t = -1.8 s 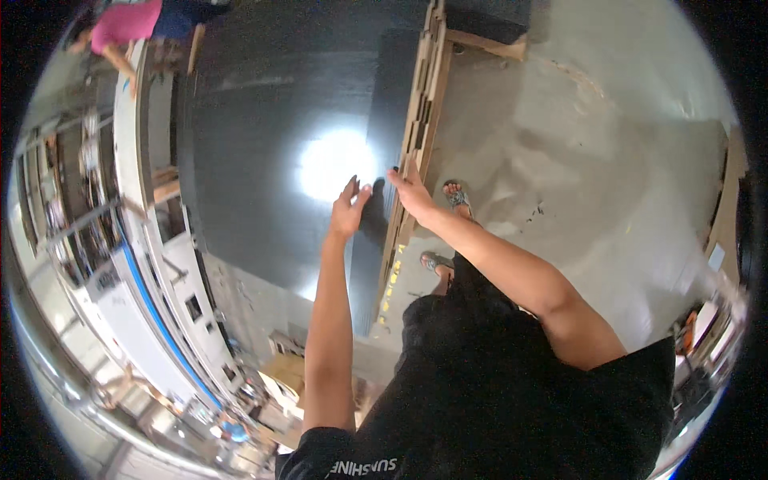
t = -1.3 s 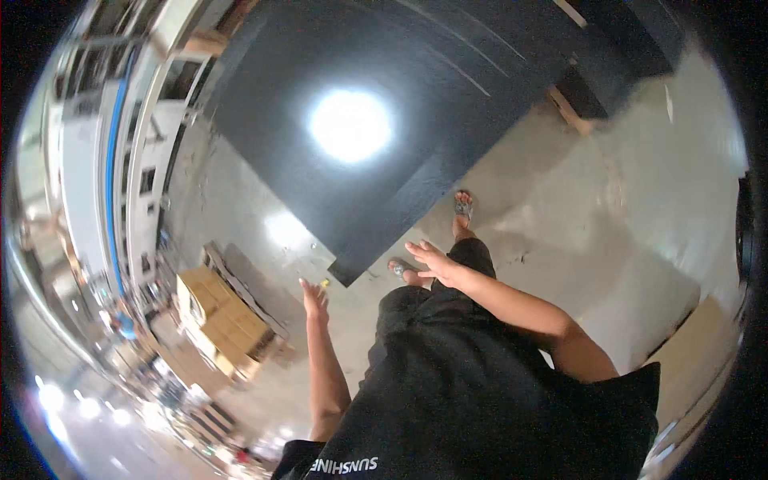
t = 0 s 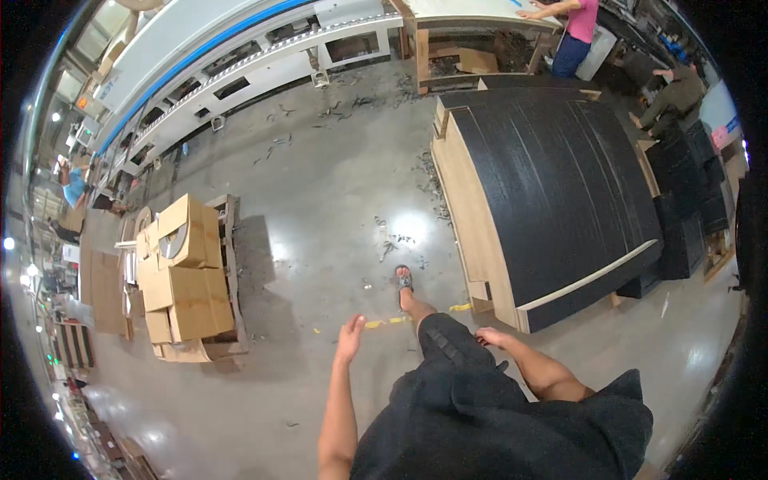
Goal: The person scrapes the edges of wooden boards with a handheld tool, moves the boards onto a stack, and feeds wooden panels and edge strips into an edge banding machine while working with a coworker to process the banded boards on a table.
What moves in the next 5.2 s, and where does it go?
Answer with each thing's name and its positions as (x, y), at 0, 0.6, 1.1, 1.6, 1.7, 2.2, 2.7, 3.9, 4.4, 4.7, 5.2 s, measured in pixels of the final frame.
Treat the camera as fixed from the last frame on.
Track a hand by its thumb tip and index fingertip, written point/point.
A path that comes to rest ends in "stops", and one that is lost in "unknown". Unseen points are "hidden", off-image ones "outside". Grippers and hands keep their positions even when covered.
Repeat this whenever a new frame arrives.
bundle of black laminated boards: (596, 286) (596, 286) (596, 286) (596, 286) (596, 286) (597, 292) (617, 282) (604, 243) hidden hidden hidden
left hand: (360, 320)/(358, 316) (307, 300)/(310, 308) (330, 182)/(326, 189) (423, 102)/(411, 93) (439, 96)/(426, 88) (457, 104)/(440, 108) (454, 122)/(445, 130) (308, 194)/(309, 205) (321, 139)/(321, 148) (349, 79)/(349, 84) (357, 19)/(353, 20)
right hand: (474, 334)/(473, 340) (437, 311)/(431, 314) (400, 307)/(399, 301) (516, 381)/(507, 371) (524, 366)/(513, 358) (532, 359)/(520, 348) (536, 387)/(519, 366) (430, 220)/(432, 226) (409, 162)/(410, 169) (414, 148)/(415, 155) (433, 105)/(431, 110)

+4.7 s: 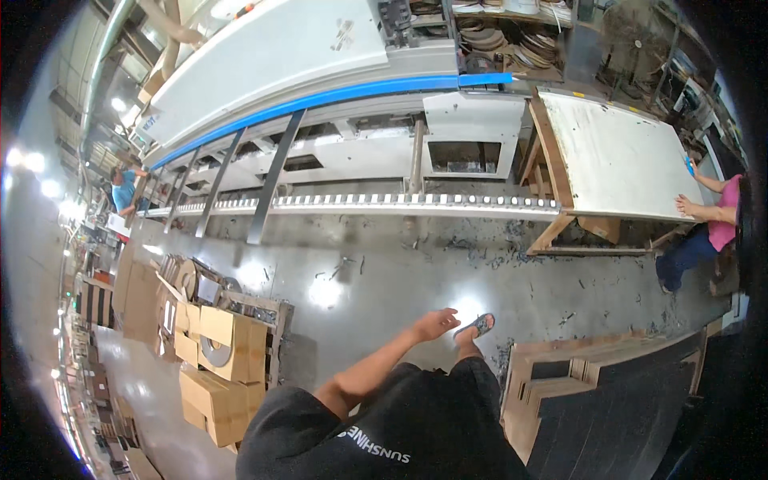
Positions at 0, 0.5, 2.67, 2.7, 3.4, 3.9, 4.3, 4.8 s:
narrow black board: (274, 174) (274, 174) (274, 174) (274, 174) (468, 135) (490, 137) (525, 140) (588, 154)
left hand: (458, 321)/(455, 312) (496, 191)/(489, 184) (538, 200)/(526, 197) (532, 198)/(519, 195) (460, 188)/(426, 186) (488, 184)/(452, 176) (513, 199)/(489, 187) (562, 251)/(544, 229)
right hand: (496, 400)/(493, 396) (540, 352)/(535, 347) (638, 186)/(633, 186) (641, 189)/(635, 189) (643, 239)/(641, 239) (639, 268)/(639, 266) (640, 252)/(639, 251) (632, 130)/(619, 135)

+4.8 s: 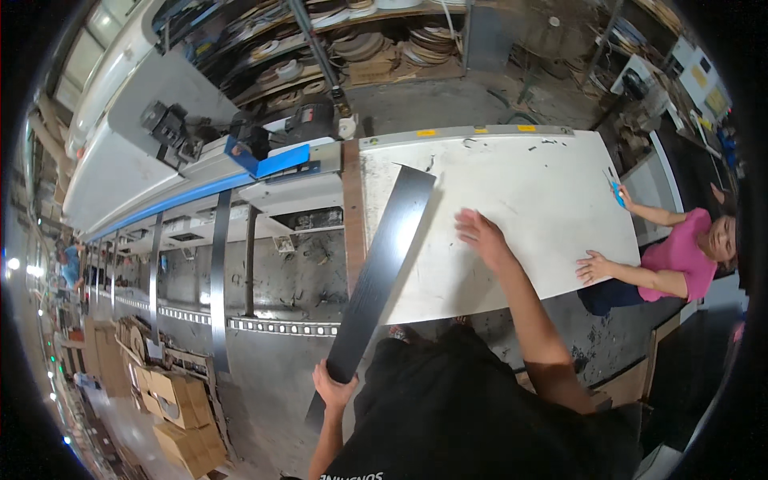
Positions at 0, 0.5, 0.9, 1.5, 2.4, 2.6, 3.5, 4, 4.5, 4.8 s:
thin metal scraper blade: hidden (456, 201) (469, 215) (470, 142) (252, 338) (230, 358) hidden hidden hidden (456, 338)
narrow black board: (378, 276) (392, 306) (397, 320) (376, 364) (300, 335) (255, 352) (170, 426) (161, 402) stops
narrow black board: (220, 276) (220, 276) (220, 276) (220, 276) (220, 276) (220, 276) (220, 276) (220, 276) (220, 276) (307, 272)
narrow black board: (154, 276) (154, 276) (154, 276) (154, 276) (154, 276) (154, 276) (154, 276) (154, 276) (248, 287) (275, 271)
left hand: (353, 375)/(325, 360) (365, 418)/(339, 398) (376, 417)/(350, 402) (360, 428)/(330, 416) (333, 441)/(293, 435) (332, 458)/(303, 458) (183, 432)/(186, 448) (204, 372)/(199, 372) (262, 332)/(264, 341) (268, 331)/(269, 338)
right hand: (477, 212)/(462, 213) (453, 214)/(436, 224) (456, 236)/(443, 242) (469, 153)/(463, 170) (275, 345)/(280, 341) (230, 362)/(235, 360) (339, 301)/(343, 300) (374, 366)/(376, 371) (408, 367)/(424, 358) (447, 343)/(451, 341)

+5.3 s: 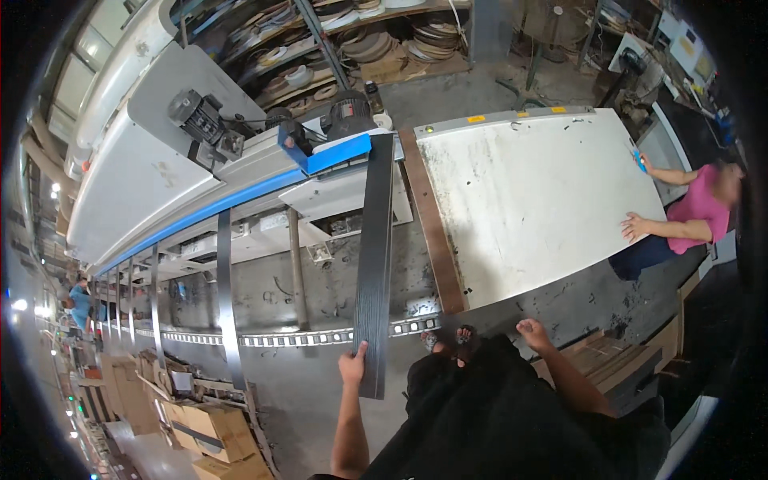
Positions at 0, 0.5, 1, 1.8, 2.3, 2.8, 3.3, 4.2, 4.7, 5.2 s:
stack of narrow black boards: (376, 264) (422, 237) (489, 209) (495, 205) (494, 209) (493, 216) (488, 207) (520, 193) (511, 202) (510, 198)
narrow black board: (226, 298) (226, 298) (226, 298) (314, 262) (446, 218) (496, 202) hidden hidden hidden hidden
narrow black board: (155, 306) (155, 306) (155, 306) (155, 306) (155, 306) (155, 306) (155, 306) (155, 306) (305, 264) (374, 249)
left hand: (364, 342)/(354, 352) (420, 323)/(406, 341) (505, 277)/(489, 293) (346, 343)/(311, 338) (472, 313)/(438, 311) (523, 268)/(493, 274) (519, 290)/(494, 300) (431, 293)/(410, 282) (306, 284)/(296, 296) (373, 264)/(362, 274)
right hand: (518, 326)/(521, 324) (545, 312)/(546, 312) (543, 299)/(537, 306) (522, 304)/(519, 299) (523, 290)/(519, 296) (529, 289)/(517, 302) (517, 290)/(509, 296) (526, 278)/(543, 262) (525, 280)/(540, 263) (522, 279)/(535, 260)

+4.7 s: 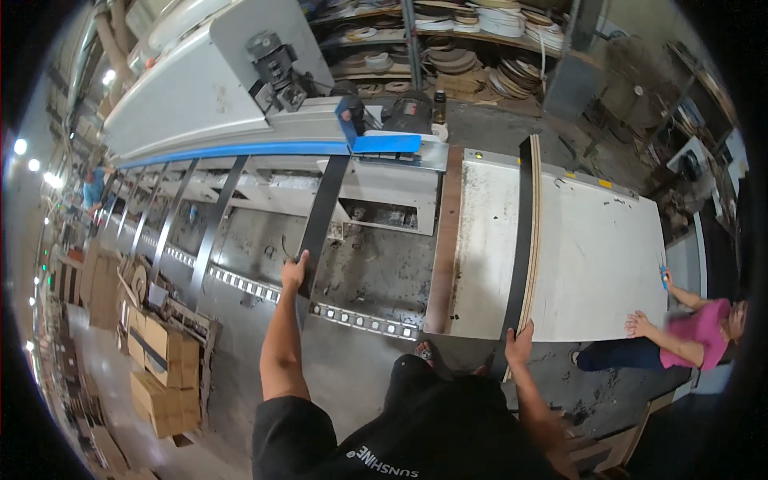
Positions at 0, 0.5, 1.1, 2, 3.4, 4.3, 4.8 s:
narrow black board: (316, 234) (401, 249) (580, 248) hidden hidden hidden hidden
narrow black board: (211, 228) (211, 228) (211, 228) (300, 243) (597, 249) hidden hidden
narrow black board: (168, 218) (168, 218) (168, 218) (168, 218) (168, 218) (325, 246) (441, 220)
left hand: (308, 252)/(295, 260) (378, 258)/(363, 263) (505, 271)/(501, 269) (292, 254)/(278, 258) (502, 285)/(499, 278) (312, 254)/(306, 266) (413, 246)/(400, 252)
right hand: (511, 330)/(531, 320) (509, 328)/(528, 315) (502, 327)/(517, 315) (499, 333)/(525, 317) (490, 331)/(519, 314) (496, 333)/(525, 318) (498, 333)/(522, 315)

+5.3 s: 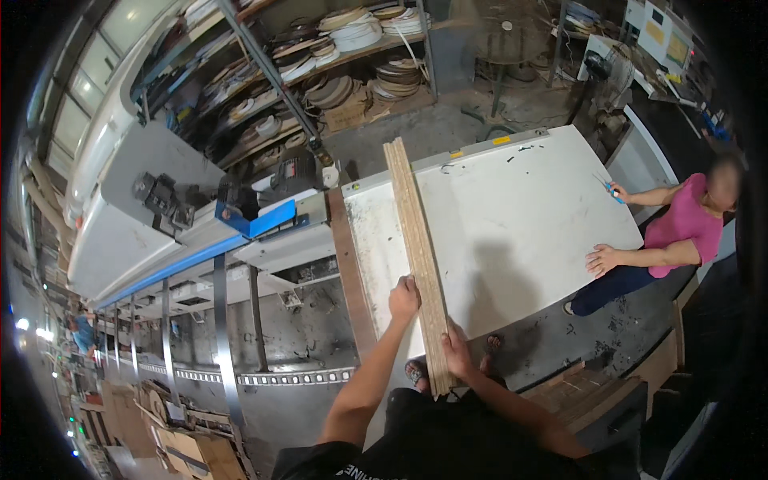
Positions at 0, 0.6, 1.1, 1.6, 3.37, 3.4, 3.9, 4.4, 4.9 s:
stack of narrow black boards: (421, 264) (426, 260) (415, 262) (561, 224) (600, 272) (598, 275) (586, 282) stops
narrow black board: (222, 336) (222, 336) (222, 336) (222, 336) (222, 336) (222, 336) (222, 336) (222, 336) (244, 346)
narrow black board: (167, 336) hidden hidden hidden (251, 344) (252, 344) (257, 340) (270, 336) (280, 321)
left hand: (414, 278)/(409, 282) (425, 240)/(400, 234) (410, 247)/(383, 241) (561, 217)/(543, 198) (289, 348)/(262, 353) (281, 345)/(254, 351) (285, 341)/(262, 344) (295, 334)/(280, 339) (293, 342)/(300, 351)
right hand: (444, 336)/(448, 320) (436, 390)/(418, 371) (426, 375)/(411, 381) (493, 336)/(481, 336) (585, 308)/(603, 304) (581, 311)/(598, 306) (553, 338)/(561, 331) (490, 336)/(497, 327) (477, 344)/(484, 337)

